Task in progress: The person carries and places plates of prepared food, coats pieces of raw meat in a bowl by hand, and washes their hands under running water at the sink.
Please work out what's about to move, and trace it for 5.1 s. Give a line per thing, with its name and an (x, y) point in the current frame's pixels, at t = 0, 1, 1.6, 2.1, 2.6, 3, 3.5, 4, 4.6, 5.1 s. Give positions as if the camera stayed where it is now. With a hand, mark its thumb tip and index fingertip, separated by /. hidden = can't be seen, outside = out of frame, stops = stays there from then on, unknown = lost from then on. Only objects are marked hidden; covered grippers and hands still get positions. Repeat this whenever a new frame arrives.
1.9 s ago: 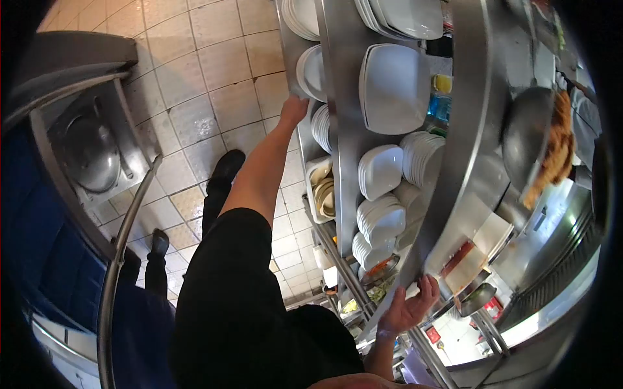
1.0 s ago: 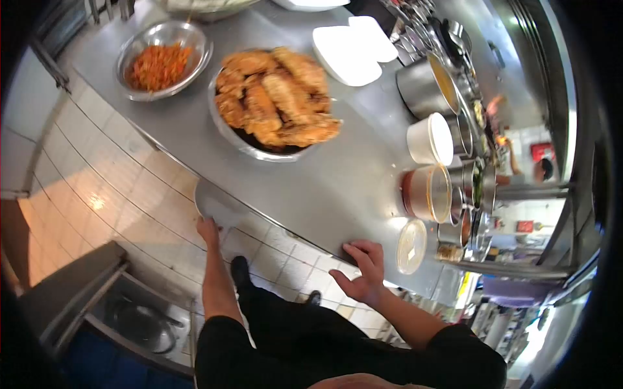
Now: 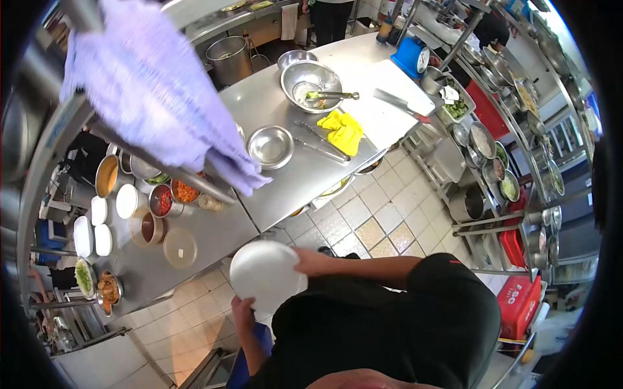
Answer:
round white plate: (265, 275) (353, 53) stops
small steel bowl: (295, 59) (295, 59) (292, 62) (251, 69) (212, 142) (212, 136) stops
paper order ticket: hidden hidden hidden hidden hidden hidden hidden (38, 294) (48, 247) (78, 201)
left hand: (251, 300)/(252, 292) (303, 118)/(300, 118) (313, 195)/(308, 195) (292, 259)/(288, 258) (219, 310)/(216, 305) (191, 334)/(192, 330) unknown
right hand: (291, 269)/(284, 254) (366, 60)/(365, 62) (308, 62)/(310, 64) (273, 64)/(272, 66) (240, 117)/(236, 119) (272, 168)/(272, 169) (253, 271)/(255, 267) (265, 295)/(262, 288) (316, 293)/(317, 288) (374, 297)/(372, 294)

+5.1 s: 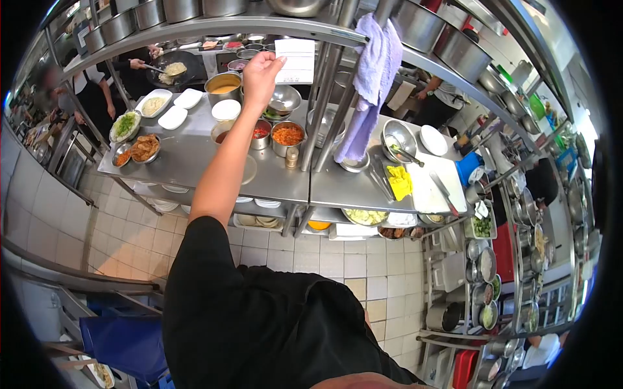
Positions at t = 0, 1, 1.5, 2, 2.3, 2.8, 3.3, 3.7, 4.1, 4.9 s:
paper order ticket: (295, 61) (336, 54) (335, 54) (334, 54) (334, 54) (334, 54) (334, 54) (334, 54) (334, 54) hidden
left hand: (284, 60)/(281, 60) (326, 40)/(322, 41) (237, 264)/(233, 265) (225, 266)/(222, 262) (233, 223)/(230, 223) (283, 128)/(284, 135) (228, 247)/(228, 247) (210, 274)/(209, 276) (251, 229)/(252, 228) (301, 246)/(298, 245)
right hand: (354, 305)/(352, 304) (361, 304)/(359, 304) (350, 322)/(349, 321) (350, 282)/(349, 283) (322, 251)/(323, 249) (324, 296)/(325, 298) (334, 284)/(332, 288) (325, 287)/(327, 292) (325, 281)/(324, 282) (358, 316)/(355, 319)

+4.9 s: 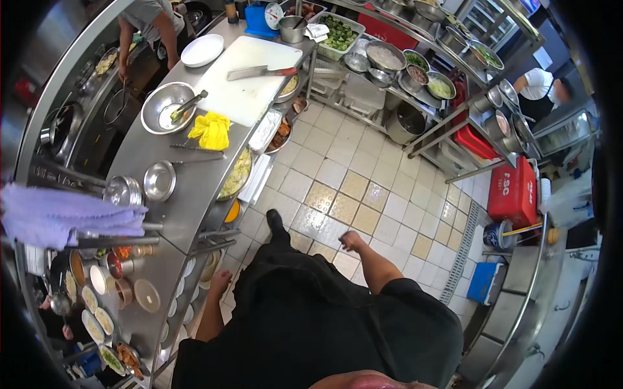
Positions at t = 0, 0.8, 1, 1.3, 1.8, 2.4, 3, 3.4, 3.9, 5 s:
left hand: (231, 274)/(230, 273) (319, 60)/(319, 62) (319, 40)/(316, 41) (316, 30)/(310, 31) (316, 29)/(314, 32) (316, 32)/(312, 32) (315, 31)/(315, 33) (317, 35)/(315, 35) (318, 33)/(314, 28) (323, 40)/(318, 33)
right hand: (337, 239)/(339, 242) (330, 34)/(331, 24) (325, 29)/(324, 23) (325, 26)/(323, 23) (327, 25)/(324, 23) (325, 22)/(325, 26) (325, 23)/(326, 27) (324, 24)/(324, 27) (324, 26)/(321, 26) (319, 25)/(316, 25)

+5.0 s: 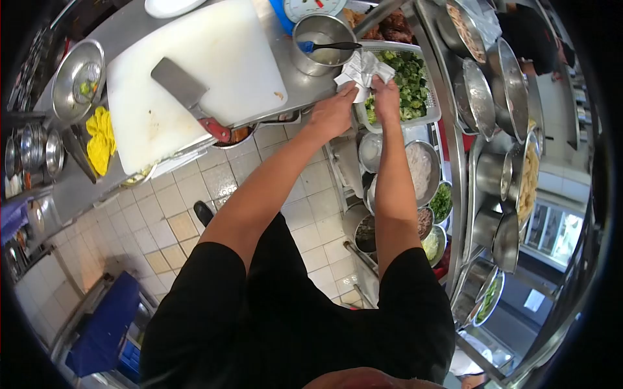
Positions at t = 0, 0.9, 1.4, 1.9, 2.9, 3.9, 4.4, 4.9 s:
left hand: (345, 111)/(355, 90) (347, 113)/(356, 92) (353, 112)/(361, 90) (334, 109)/(340, 86) (79, 270)/(82, 267) (20, 205)/(22, 204) (15, 219)/(17, 216) unknown
right hand: (374, 76)/(371, 73) (382, 74)/(380, 71) (382, 68)/(376, 64) (364, 78)/(368, 73) (67, 246)/(68, 241) (14, 182)/(16, 179) (14, 180)/(15, 179) unknown

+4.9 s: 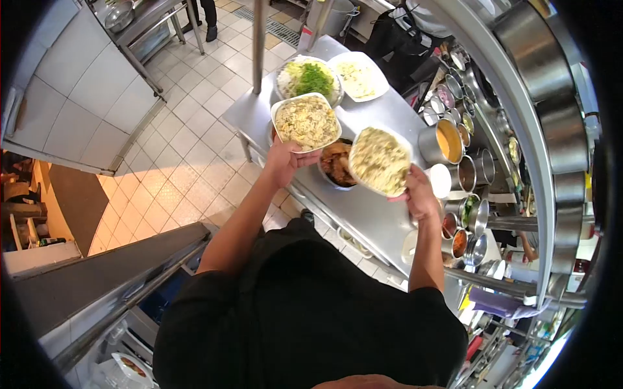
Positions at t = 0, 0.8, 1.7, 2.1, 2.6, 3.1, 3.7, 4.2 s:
small square dish of fried rice: (306, 123) (215, 99) (200, 101) (182, 85) (190, 80) (162, 67) (159, 78) (150, 84)
small square dish of fried rice: (380, 161) (208, 168) (185, 153) (156, 133) (161, 131) (149, 123) (173, 138) (182, 129)
large white dish of fried rice: (358, 77) (358, 77) (411, 126) (276, 153) (211, 114) (250, 37) outside outside
left hand: (299, 147)/(307, 132) (205, 148)/(214, 143) (199, 134)/(201, 130) (177, 110)/(183, 111) (179, 109)/(181, 111) (162, 96)/(168, 91) (171, 115)/(166, 113) (167, 116)/(167, 112)
right hand: (402, 172)/(395, 164) (362, 99)/(365, 103) (411, 159)/(410, 154) (332, 244)/(344, 234) (271, 198)/(279, 185) (272, 70)/(270, 61) outside/(235, 0) (217, 98)/(199, 101)

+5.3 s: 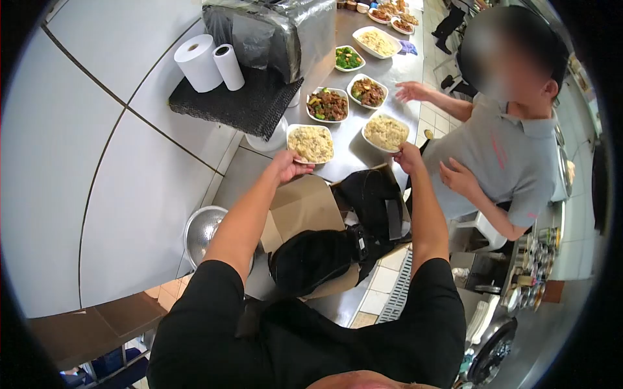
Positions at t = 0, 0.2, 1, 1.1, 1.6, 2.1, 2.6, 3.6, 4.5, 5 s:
small square dish of fried rice: (311, 144) (313, 140) (227, 266) hidden hidden hidden hidden hidden hidden hidden
left hand: (300, 156)/(307, 153) (307, 156)/(313, 150) (194, 299)/(200, 293) (163, 327)/(166, 322) (258, 381)/(265, 380) outside outside outside outside unknown
right hand: (398, 147)/(395, 145) (394, 148)/(389, 147) (223, 293)/(227, 294) (187, 319)/(191, 318) (167, 322)/(169, 322) (143, 387)/(145, 386) outside outside unknown

